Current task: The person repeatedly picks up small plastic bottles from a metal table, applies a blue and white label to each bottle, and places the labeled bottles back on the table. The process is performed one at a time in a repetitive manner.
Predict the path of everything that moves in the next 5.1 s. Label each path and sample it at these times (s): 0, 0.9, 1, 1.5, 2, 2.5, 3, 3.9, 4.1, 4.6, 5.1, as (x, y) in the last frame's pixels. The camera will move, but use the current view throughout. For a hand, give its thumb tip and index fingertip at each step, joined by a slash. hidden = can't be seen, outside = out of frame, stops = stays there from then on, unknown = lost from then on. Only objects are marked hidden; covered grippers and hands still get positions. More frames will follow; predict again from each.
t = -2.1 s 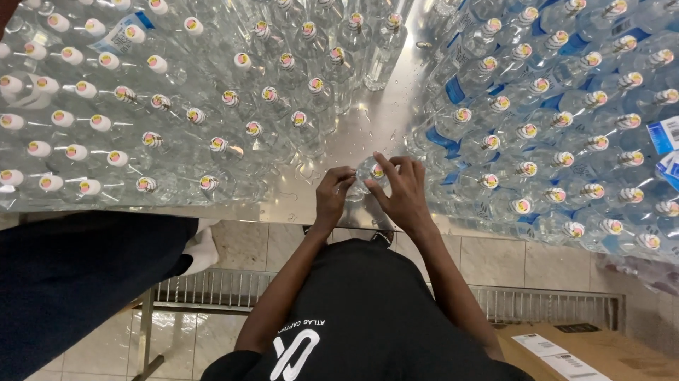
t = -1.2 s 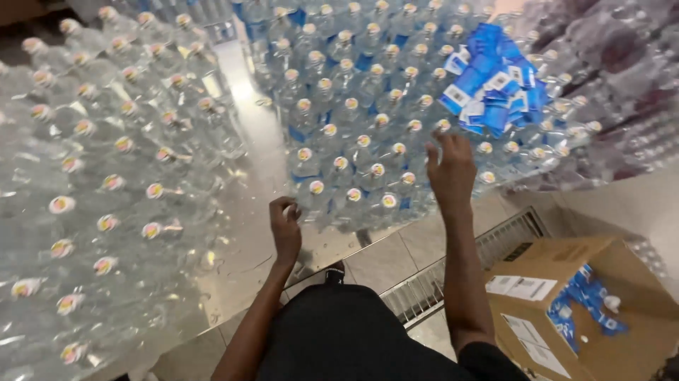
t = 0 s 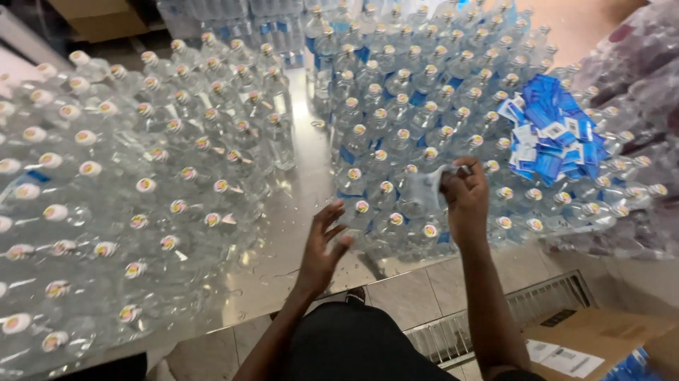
clear plastic bottle with white cap: (225, 228) (225, 228) (225, 228) (225, 228) (225, 228) (225, 228) (271, 242) (264, 247) stops
blue and white label sleeve: (426, 188) (311, 260) (307, 249) (285, 262) (258, 282) (220, 311) (229, 284) (286, 280) (300, 277) (282, 255) (277, 238)
blue and white label sleeve: hidden (530, 138) (514, 141) stops
left hand: (354, 236)/(338, 204) (296, 248)/(299, 228) (305, 242)/(303, 230) (262, 250)/(287, 255) (221, 268)/(257, 273) (229, 303)/(214, 299) (252, 286)/(221, 265) (308, 288)/(277, 250) (305, 313)/(274, 247) (261, 252)/(254, 226) (264, 233)/(252, 224)
right hand: (447, 180)/(456, 168) (544, 137)/(567, 128) (490, 146)/(490, 139) (294, 245)/(315, 254) (252, 238)/(272, 256) (212, 249)/(218, 212) (261, 262)/(267, 227) (286, 268)/(278, 254) (300, 245)/(292, 236) (299, 233)/(293, 221) (300, 216)/(296, 215)

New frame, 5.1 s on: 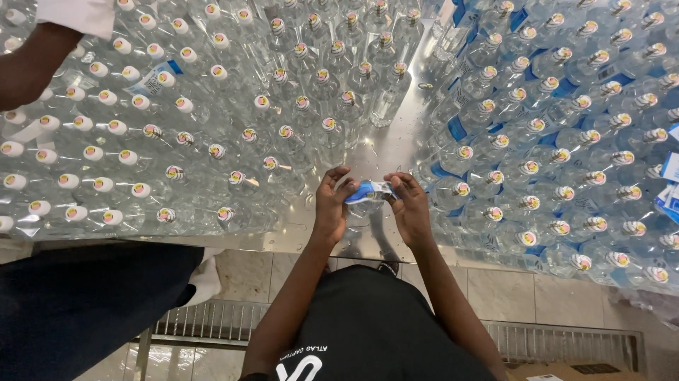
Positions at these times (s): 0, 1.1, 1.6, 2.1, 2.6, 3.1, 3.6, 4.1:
clear plastic bottle with white cap: (366, 201) (369, 198) (368, 198) (368, 198) (368, 199) (430, 242) (474, 252) (479, 250)
blue and white label sleeve: (368, 192) (368, 196) (367, 201) (365, 202) (363, 203) (418, 241) (459, 246) (466, 249)
blue and white label sleeve: (672, 167) (672, 167) (672, 167) (672, 167) (672, 167) (672, 167) (672, 167) outside
left hand: (358, 183)/(348, 170) (369, 208)/(352, 181) (367, 216)/(351, 184) (349, 202)/(349, 188) (343, 194)/(346, 197) (408, 232)/(408, 233) (452, 244)/(450, 244) (436, 230)/(438, 228)
right hand: (398, 177)/(392, 175) (367, 216)/(394, 176) (369, 216)/(386, 186) (369, 216)/(384, 188) (357, 211)/(370, 180) (430, 249)/(441, 234) (482, 259)/(494, 244) outside

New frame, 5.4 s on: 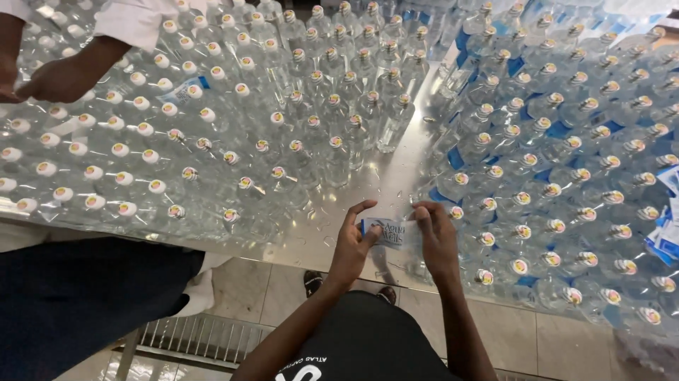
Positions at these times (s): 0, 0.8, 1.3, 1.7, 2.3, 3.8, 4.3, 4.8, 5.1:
clear plastic bottle with white cap: (395, 126) (395, 126) (394, 123) (381, 167) (374, 220) (386, 221) stops
blue and white label sleeve: (383, 232) (331, 231) (318, 239) (315, 237) (360, 228) (388, 228) (384, 218) (387, 210) (386, 211)
left hand: (380, 226)/(376, 204) (301, 206)/(330, 210) (319, 244)/(312, 233) (326, 237)/(321, 233) (378, 237)/(345, 233) (401, 215)/(398, 204) (393, 209)/(383, 191) (389, 211)/(386, 199) (391, 220)/(379, 190)
right hand: (421, 207)/(413, 207) (349, 188)/(358, 214) (388, 95)/(409, 83) (381, 154)/(389, 151) (382, 220)/(382, 210) (419, 221)/(412, 206) (399, 219)/(404, 208) (407, 221)/(412, 210) (396, 216)/(406, 197)

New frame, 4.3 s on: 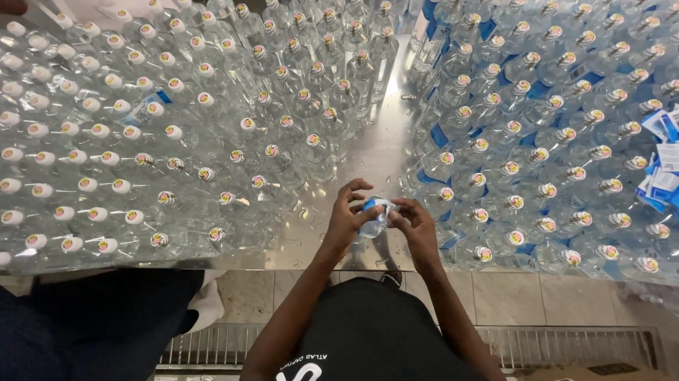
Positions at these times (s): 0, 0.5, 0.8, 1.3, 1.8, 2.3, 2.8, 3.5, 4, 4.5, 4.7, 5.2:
clear plastic bottle with white cap: (375, 218) (375, 218) (377, 213) (378, 213) (378, 214) (378, 214) (378, 215) (376, 217) (379, 215) (377, 215) (378, 216) (386, 229)
blue and white label sleeve: (375, 215) (376, 207) (375, 208) (376, 211) (377, 214) (377, 216) (375, 218) (374, 220) (377, 219) (375, 220) (375, 220) (382, 233)
left hand: (382, 204)/(370, 186) (378, 208)/(373, 194) (382, 215)/(365, 186) (382, 238)/(373, 190) (381, 247)/(378, 192) (381, 236)/(374, 195) (359, 214)/(359, 211) (354, 211)/(356, 213) (368, 227)/(362, 200) (359, 214)/(360, 209) (357, 211)/(357, 212) (369, 236)/(369, 212)
right hand: (390, 213)/(393, 200) (398, 213)/(401, 201) (386, 211)/(394, 189) (388, 215)/(388, 196) (401, 211)/(398, 192) (376, 232)/(398, 193) (377, 235)/(395, 198) (374, 234)/(393, 199) (372, 236)/(392, 199) (373, 235)/(392, 200) (372, 234)/(393, 198) (381, 237)/(387, 216)

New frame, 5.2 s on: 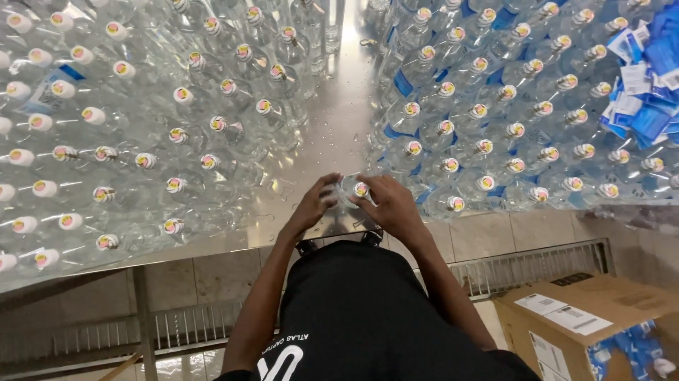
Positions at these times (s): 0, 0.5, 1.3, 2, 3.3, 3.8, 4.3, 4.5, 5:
clear plastic bottle with white cap: (355, 194) (407, 191) stops
clear plastic bottle with white cap: (276, 128) (276, 128) (276, 128) (276, 128) (315, 175) (321, 179) stops
blue and white label sleeve: (352, 197) (398, 193) (401, 192) (401, 192) (401, 192) (401, 192) hidden hidden hidden
blue and white label sleeve: hidden hidden outside (332, 192) (297, 212) (309, 214) (325, 212) (322, 215) (320, 219)
left hand: (341, 201)/(339, 175) (390, 206)/(371, 171) (339, 202)/(329, 187) (312, 165)/(334, 190) (295, 215)/(284, 203) (319, 218)/(304, 203) (329, 217)/(314, 205) (333, 218)/(315, 205) (341, 221)/(319, 215)
right hand: (352, 201)/(356, 179) (553, 152)/(558, 142) outside (342, 188)/(353, 183) (304, 177)/(315, 164) (323, 224)/(327, 193) (336, 214)/(339, 187) (335, 218)/(335, 195) (333, 222)/(334, 208)

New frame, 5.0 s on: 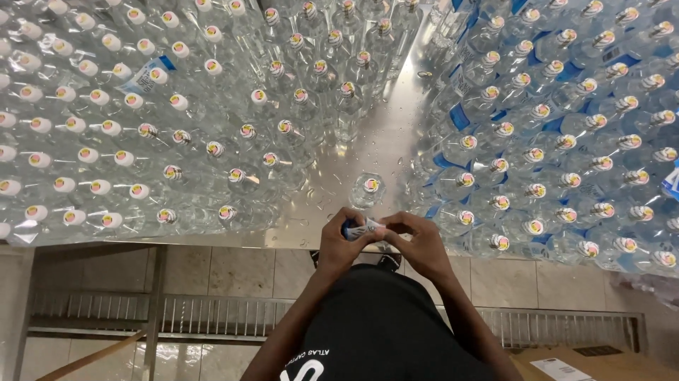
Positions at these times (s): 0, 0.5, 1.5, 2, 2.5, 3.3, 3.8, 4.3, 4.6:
blue and white label sleeve: (363, 229) (366, 216) (370, 188) (367, 185) (369, 189) (369, 195) stops
left hand: (383, 234)/(362, 225) (355, 212)/(355, 210) (352, 194)/(362, 173) (373, 195)/(360, 167) (383, 213)/(362, 169) (373, 209)/(358, 175) (374, 211)/(363, 174) stops
right hand: (377, 233)/(379, 220) (387, 223)/(386, 218) (383, 201)/(383, 189) (386, 182)/(384, 167) (387, 198)/(388, 180) (371, 215)/(395, 174) (366, 213)/(387, 174) (379, 209)/(386, 177) (378, 210)/(387, 178)

